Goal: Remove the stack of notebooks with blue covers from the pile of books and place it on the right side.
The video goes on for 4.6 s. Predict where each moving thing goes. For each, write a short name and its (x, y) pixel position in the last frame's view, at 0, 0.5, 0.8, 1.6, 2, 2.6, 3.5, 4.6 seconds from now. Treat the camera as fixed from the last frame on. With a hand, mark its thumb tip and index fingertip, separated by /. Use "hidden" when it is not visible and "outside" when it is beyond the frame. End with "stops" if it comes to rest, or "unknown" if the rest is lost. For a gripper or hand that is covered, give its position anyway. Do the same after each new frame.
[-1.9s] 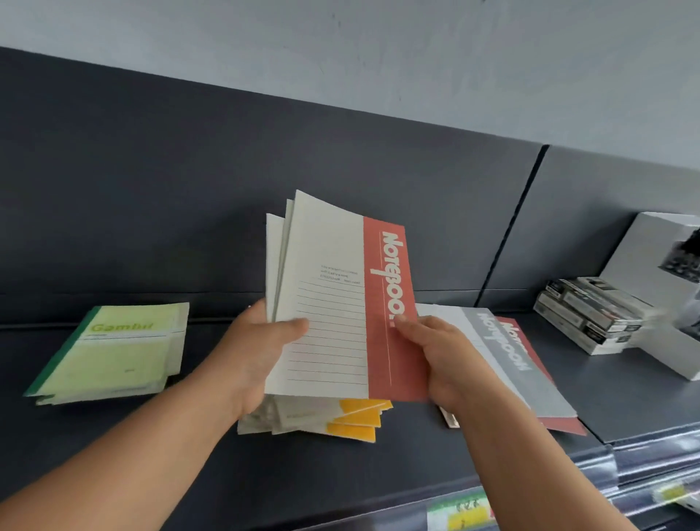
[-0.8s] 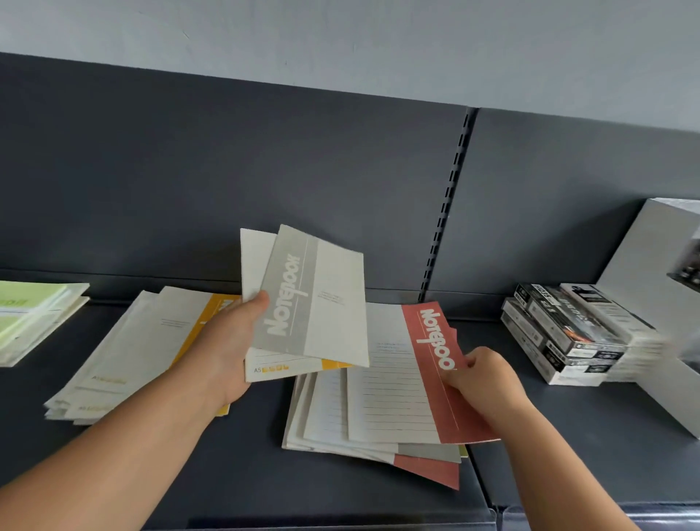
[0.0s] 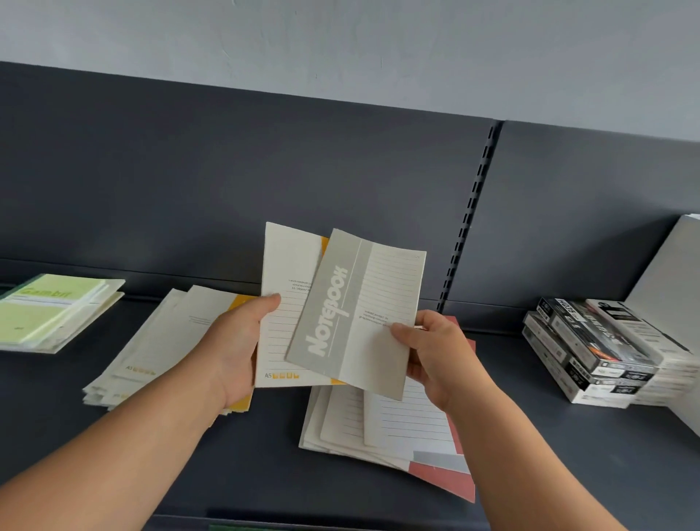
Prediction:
grey and white notebook: (359, 313) (327, 305) (294, 309) (152, 294) (201, 335) (157, 336) stops
yellow and white notebook: (293, 307) (255, 299) (221, 275) (110, 232) (161, 293) (141, 321) hidden hidden
left hand: (282, 299)/(302, 303) (244, 290)/(261, 290) (196, 277)/(214, 284) (113, 282)/(126, 271) (162, 329)/(162, 316) (118, 327)/(102, 281) outside outside
right hand: (391, 328)/(391, 321) (367, 310)/(360, 310) (350, 284)/(327, 289) (196, 258)/(225, 236) (218, 332)/(244, 307) (177, 328)/(208, 296) outside outside

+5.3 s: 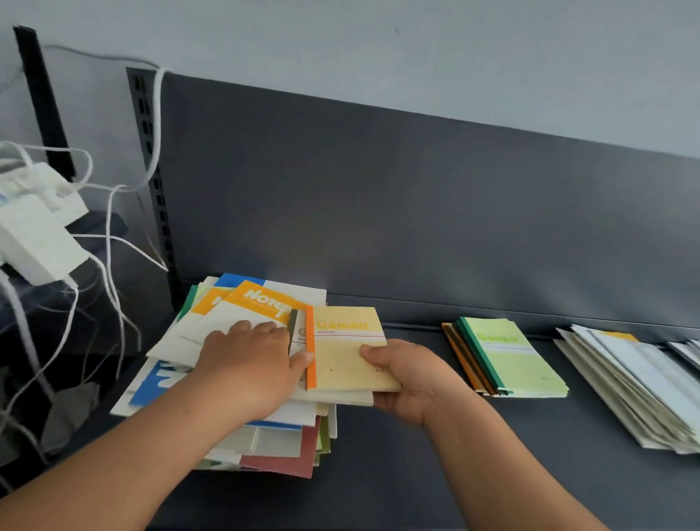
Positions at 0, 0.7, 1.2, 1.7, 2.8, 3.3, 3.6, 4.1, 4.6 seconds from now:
small yellow and grey Gambit notebook pair: (345, 350) (485, 334) (533, 340) (516, 348) stops
pair of yellow and white notebooks: (230, 317) (230, 317) (230, 317) (230, 317) (282, 343) (303, 343) (306, 346) (317, 345) (352, 346)
left hand: (312, 342)/(289, 338) (456, 317)/(434, 298) (484, 345)/(478, 331) (486, 329)/(463, 298) (217, 318)/(195, 295) (239, 322)/(225, 269) (254, 320)/(230, 327) (277, 343)/(280, 321) (288, 333)/(269, 315)
right hand: (357, 356)/(355, 348) (492, 341)/(484, 330) (547, 342)/(537, 334) (515, 324)/(510, 301) (306, 329)/(334, 344) (315, 339)/(331, 351) (315, 343)/(328, 352) (331, 352)/(339, 348) (371, 367)/(369, 352)

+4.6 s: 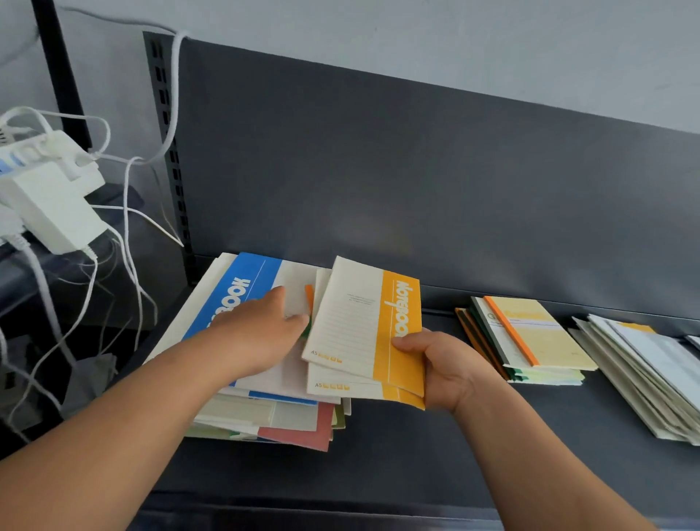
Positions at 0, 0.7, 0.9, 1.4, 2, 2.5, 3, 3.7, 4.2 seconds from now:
pair of yellow and white notebooks: (366, 326) (586, 365) outside outside outside outside outside outside outside
small light green Gambit notebook: hidden hidden outside outside outside outside (683, 316) (697, 342) (593, 325)
small yellow Gambit notebook with orange spine: (310, 298) (521, 309) (660, 360) outside outside (693, 318) (664, 312) (678, 318) (534, 323)
left hand: (305, 310)/(284, 293) (557, 362)/(567, 356) outside outside outside outside (676, 315)/(673, 310) (692, 324)/(692, 322) (527, 303)/(526, 302)
right hand: (386, 347)/(383, 333) (614, 400)/(600, 367) outside outside outside outside outside outside/(677, 326) (612, 315)/(603, 299)

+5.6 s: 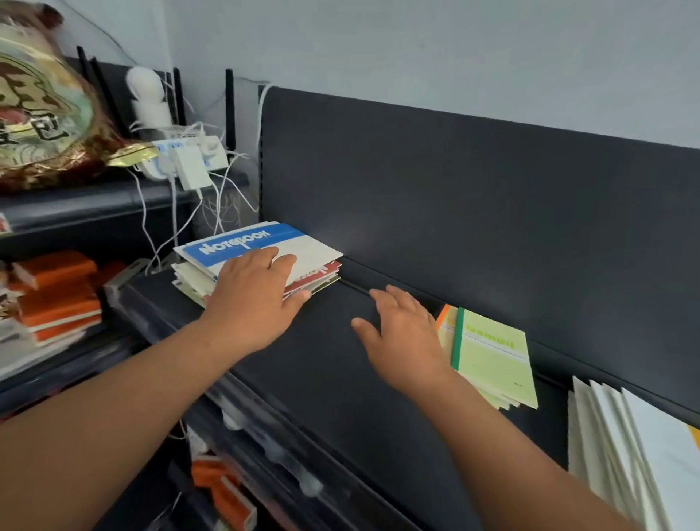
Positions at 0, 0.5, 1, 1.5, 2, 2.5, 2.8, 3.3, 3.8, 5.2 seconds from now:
large blue and white notebook: (262, 252) (262, 252) (283, 278) (278, 273) (280, 278) (295, 253) (316, 261) (610, 483) outside outside
yellow and white notebook: hidden hidden hidden hidden hidden (248, 288) (267, 312) outside outside outside
large blue and white notebook: hidden hidden hidden (254, 309) (253, 320) (251, 303) (271, 328) outside outside outside
left hand: (308, 286)/(294, 251) (239, 252)/(237, 236) (241, 256)/(242, 246) (238, 254)/(244, 245) (241, 256)/(253, 253) (244, 229)/(251, 228) (284, 242)/(305, 259) (495, 479)/(533, 483) outside outside
right hand: (354, 315)/(370, 283) (291, 263)/(321, 278) (290, 286)/(296, 299) (287, 289)/(298, 299) (289, 297)/(298, 299) (299, 283)/(312, 268) (326, 299)/(345, 277) outside outside outside

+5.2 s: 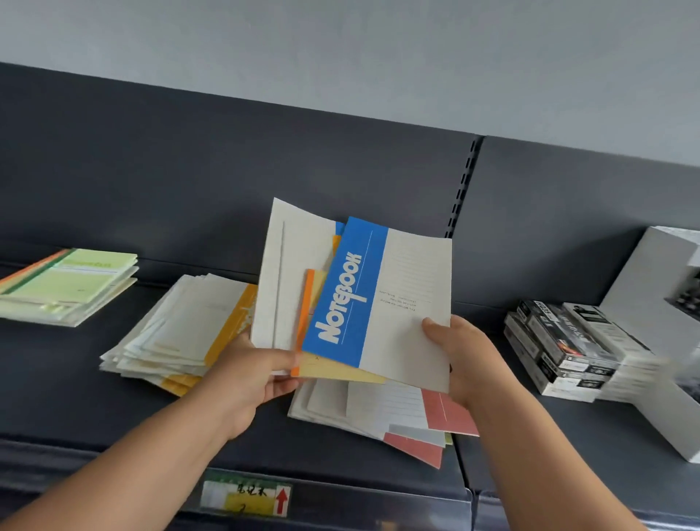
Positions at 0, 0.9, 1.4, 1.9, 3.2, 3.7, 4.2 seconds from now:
large blue and white notebook: (381, 304) (402, 334) (396, 353) (369, 374) (383, 389) stops
small yellow Gambit notebook with orange spine: (317, 345) (287, 314) (300, 271) (316, 297) (373, 343) (299, 314) (169, 284)
yellow and white notebook: (301, 279) (261, 265) (265, 226) (289, 254) (354, 300) (217, 275) outside
large blue and white notebook: (284, 263) (239, 254) (242, 214) (262, 242) (327, 267) (163, 251) outside
left hand: (304, 358)/(296, 331) (247, 352)/(247, 320) (257, 312)/(259, 280) (277, 330)/(279, 302) (325, 347)/(323, 325) (180, 330)/(185, 307) outside
right hand: (421, 322)/(420, 318) (449, 347)/(434, 334) (441, 300)/(413, 295) (349, 385)/(358, 344) (388, 349)/(390, 340) (316, 313)/(304, 308) (137, 279)/(130, 266)

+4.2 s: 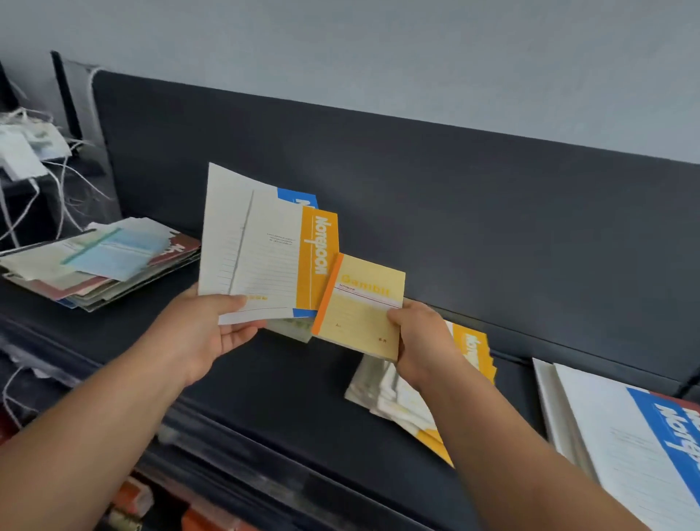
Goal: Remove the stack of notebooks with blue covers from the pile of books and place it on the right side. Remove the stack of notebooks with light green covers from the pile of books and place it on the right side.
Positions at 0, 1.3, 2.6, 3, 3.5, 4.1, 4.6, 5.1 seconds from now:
small yellow Gambit notebook with orange spine: (361, 305) (283, 287) stops
yellow and white notebook: (284, 252) (359, 284) (435, 357) (435, 357) (435, 357) (435, 357) (435, 357) hidden
large blue and white notebook: (235, 230) (290, 254) outside outside outside hidden hidden hidden
left hand: (247, 300)/(248, 279) (297, 315)/(305, 291) (604, 427)/(572, 390) (600, 455)/(583, 393) (456, 407)/(443, 349) (58, 365)/(41, 299) outside (8, 252)/(4, 228)
right hand: (392, 316)/(382, 300) (385, 311)/(396, 301) outside outside (548, 408)/(557, 375) (183, 351)/(210, 306) (45, 315)/(88, 284) (106, 264)/(136, 271)

